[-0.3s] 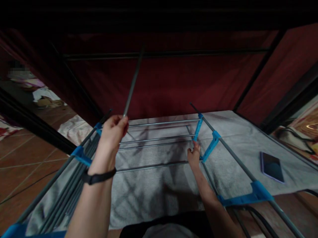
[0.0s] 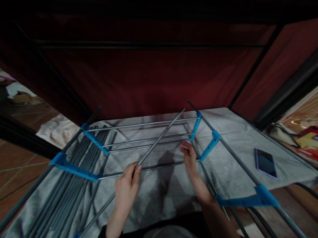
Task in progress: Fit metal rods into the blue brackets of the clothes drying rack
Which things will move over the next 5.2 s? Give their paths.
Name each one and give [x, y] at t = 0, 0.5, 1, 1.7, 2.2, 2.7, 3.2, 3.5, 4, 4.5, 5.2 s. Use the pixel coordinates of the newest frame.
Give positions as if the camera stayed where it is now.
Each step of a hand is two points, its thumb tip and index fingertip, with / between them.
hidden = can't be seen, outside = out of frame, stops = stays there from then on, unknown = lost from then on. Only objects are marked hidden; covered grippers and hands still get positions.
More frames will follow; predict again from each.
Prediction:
silver metal rod: [138, 165] [142, 170] [144, 155] [143, 147] [144, 144] [140, 142] [138, 137] [138, 135] [141, 136] [149, 135] [150, 138]
left hand: [139, 167]/[140, 165] [147, 168]/[151, 162] [152, 153]/[151, 151] [152, 145]/[152, 144] [152, 143]/[153, 140] [151, 140]/[153, 137] [150, 135]/[152, 132] [149, 134]/[152, 131] [149, 136]/[153, 133] [149, 139]/[152, 134] [82, 138]/[98, 140]
right hand: [183, 150]/[184, 145] [183, 140]/[184, 141] [182, 132]/[183, 134] [183, 129]/[184, 131] [186, 132]/[188, 133] [196, 132]/[199, 125] [197, 132]/[199, 124] [197, 132]/[199, 125] [194, 135]/[200, 126] [164, 135]/[160, 131] [165, 136]/[159, 132]

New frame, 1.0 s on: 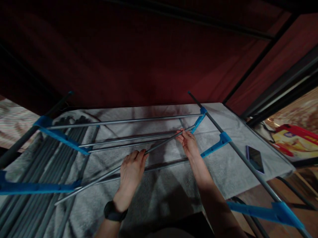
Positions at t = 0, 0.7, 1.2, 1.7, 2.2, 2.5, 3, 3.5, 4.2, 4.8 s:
silver metal rod: [137, 157] [136, 147] [136, 144] [131, 141] [129, 135] [129, 133] [132, 133] [142, 132] [144, 135] [145, 136]
left hand: [146, 155]/[145, 151] [147, 145]/[147, 142] [146, 143]/[147, 138] [145, 139]/[148, 134] [144, 133]/[147, 129] [143, 131]/[147, 128] [143, 134]/[148, 130] [144, 137]/[147, 132] [42, 137]/[70, 137] [45, 138]/[73, 139]
right hand: [182, 129]/[182, 131] [183, 126]/[184, 128] [186, 130]/[187, 130] [197, 130]/[200, 121] [197, 130]/[199, 121] [197, 130]/[199, 121] [194, 133]/[201, 123] [161, 133]/[156, 128] [162, 134]/[155, 129] [116, 143]/[105, 144]

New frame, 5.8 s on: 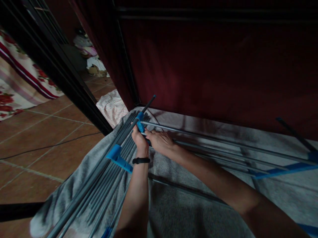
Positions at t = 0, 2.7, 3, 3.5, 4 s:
left hand: [132, 122]/[139, 131] [137, 120]/[140, 129] [137, 121]/[141, 129] [137, 122]/[143, 128] [129, 119]/[140, 123]
right hand: [146, 136]/[144, 133] [146, 135]/[144, 132] [146, 135]/[144, 132] [145, 134]/[145, 131] [161, 126]/[157, 125]

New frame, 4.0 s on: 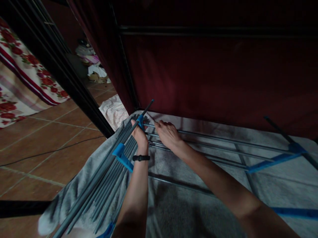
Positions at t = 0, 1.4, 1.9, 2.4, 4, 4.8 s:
drying rack frame with blue brackets: [194, 157] hidden [195, 159] [192, 158] hidden [185, 157]
right hand: [159, 128]/[156, 126] [143, 125]/[143, 127] [141, 126]/[143, 127] [173, 144]/[168, 137] unknown

